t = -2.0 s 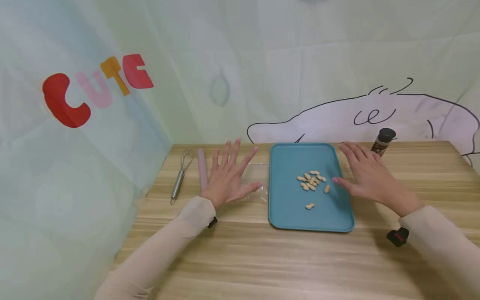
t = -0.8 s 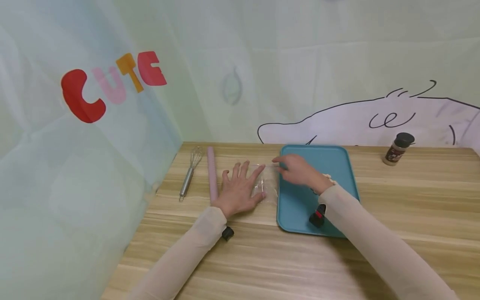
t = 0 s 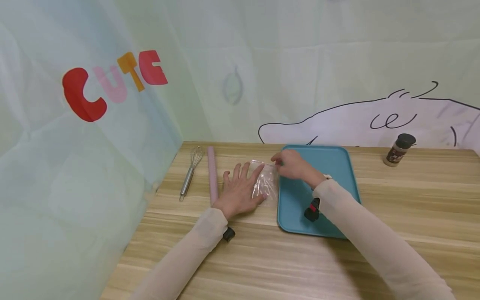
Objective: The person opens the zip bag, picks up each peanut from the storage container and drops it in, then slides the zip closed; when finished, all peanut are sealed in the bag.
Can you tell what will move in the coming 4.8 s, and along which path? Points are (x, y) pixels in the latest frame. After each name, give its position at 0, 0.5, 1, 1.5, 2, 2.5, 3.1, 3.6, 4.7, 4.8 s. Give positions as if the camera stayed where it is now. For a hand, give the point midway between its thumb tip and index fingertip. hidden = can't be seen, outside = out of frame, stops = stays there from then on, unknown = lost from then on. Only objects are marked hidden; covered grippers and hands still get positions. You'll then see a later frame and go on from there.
clear plastic zip bag: (263, 180) (266, 184) (273, 173) (281, 167) (283, 159) (286, 157) (286, 158) (294, 158) (293, 167) (293, 165)
left hand: (256, 179) (256, 176) (265, 172) (273, 166) (279, 160) (283, 158) (280, 161) (274, 167) (274, 166) (281, 159)
right hand: (264, 163) (265, 167) (277, 164) (281, 162) (285, 160) (285, 161) (284, 164) (299, 153) (297, 163) (297, 162)

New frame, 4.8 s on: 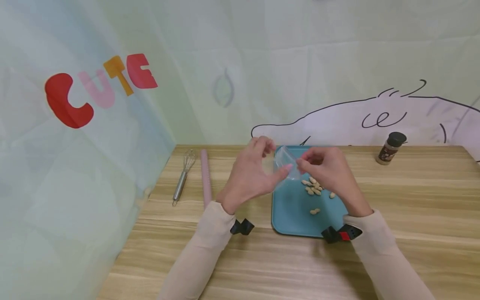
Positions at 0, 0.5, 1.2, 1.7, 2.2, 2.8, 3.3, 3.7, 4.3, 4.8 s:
peanut in shell: (318, 185) (318, 185) (318, 185) (318, 185) (318, 185) (317, 185) (313, 170) (306, 158) (296, 163) (292, 170)
left hand: (273, 161) (286, 162) (284, 161) (282, 163) (282, 165) (282, 165) (282, 166) stops
right hand: (289, 164) (287, 163) (293, 159) (303, 171) (307, 183) (306, 184) (304, 170) (296, 159) (287, 164) (289, 164)

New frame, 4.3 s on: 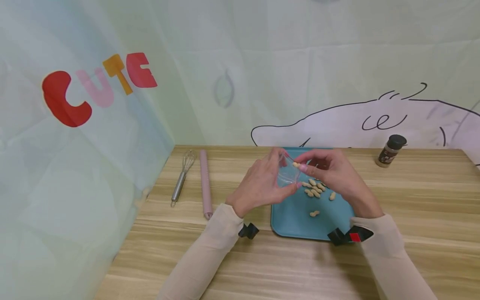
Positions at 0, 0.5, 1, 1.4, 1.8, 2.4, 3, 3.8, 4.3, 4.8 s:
peanut in shell: (319, 178) (319, 178) (319, 178) (319, 178) (319, 178) (318, 178) (318, 172) (306, 166) (297, 177) hidden
right hand: (288, 165) (289, 165) (295, 162) (306, 164) (311, 170) (310, 176) (310, 171) (298, 166) (291, 170) (304, 163)

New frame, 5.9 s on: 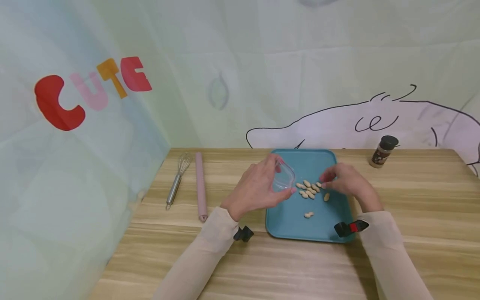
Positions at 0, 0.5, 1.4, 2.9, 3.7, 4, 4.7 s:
peanut in shell: (320, 185) (319, 185) (313, 167) hidden hidden hidden hidden
right hand: (312, 182) (311, 184) (305, 169) (286, 173) (296, 167) (300, 169) (297, 177)

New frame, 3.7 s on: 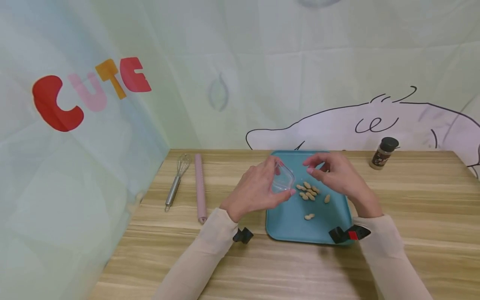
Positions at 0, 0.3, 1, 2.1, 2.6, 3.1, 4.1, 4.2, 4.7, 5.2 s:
peanut in shell: (307, 185) (307, 185) (307, 185) (307, 181) (309, 173) (308, 170) (302, 169) (302, 169) (296, 174) (292, 178)
right hand: (296, 168) (300, 171) (297, 179) (296, 179) (299, 172) (297, 168) (290, 169) (290, 169) (284, 175) (283, 178)

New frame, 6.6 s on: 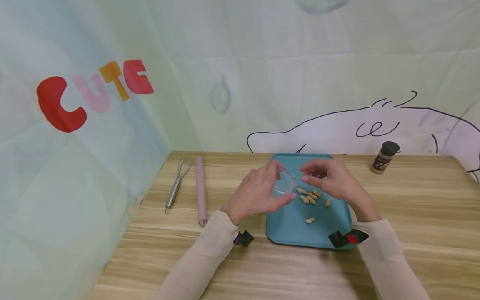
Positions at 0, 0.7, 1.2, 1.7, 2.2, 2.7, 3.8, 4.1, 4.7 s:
peanut in shell: (301, 191) (301, 191) (300, 190) (300, 190) (300, 180) (302, 169) (288, 177) (288, 178) hidden
right hand: (292, 174) (292, 187) (291, 188) (291, 188) (294, 180) (294, 170) (283, 176) stops

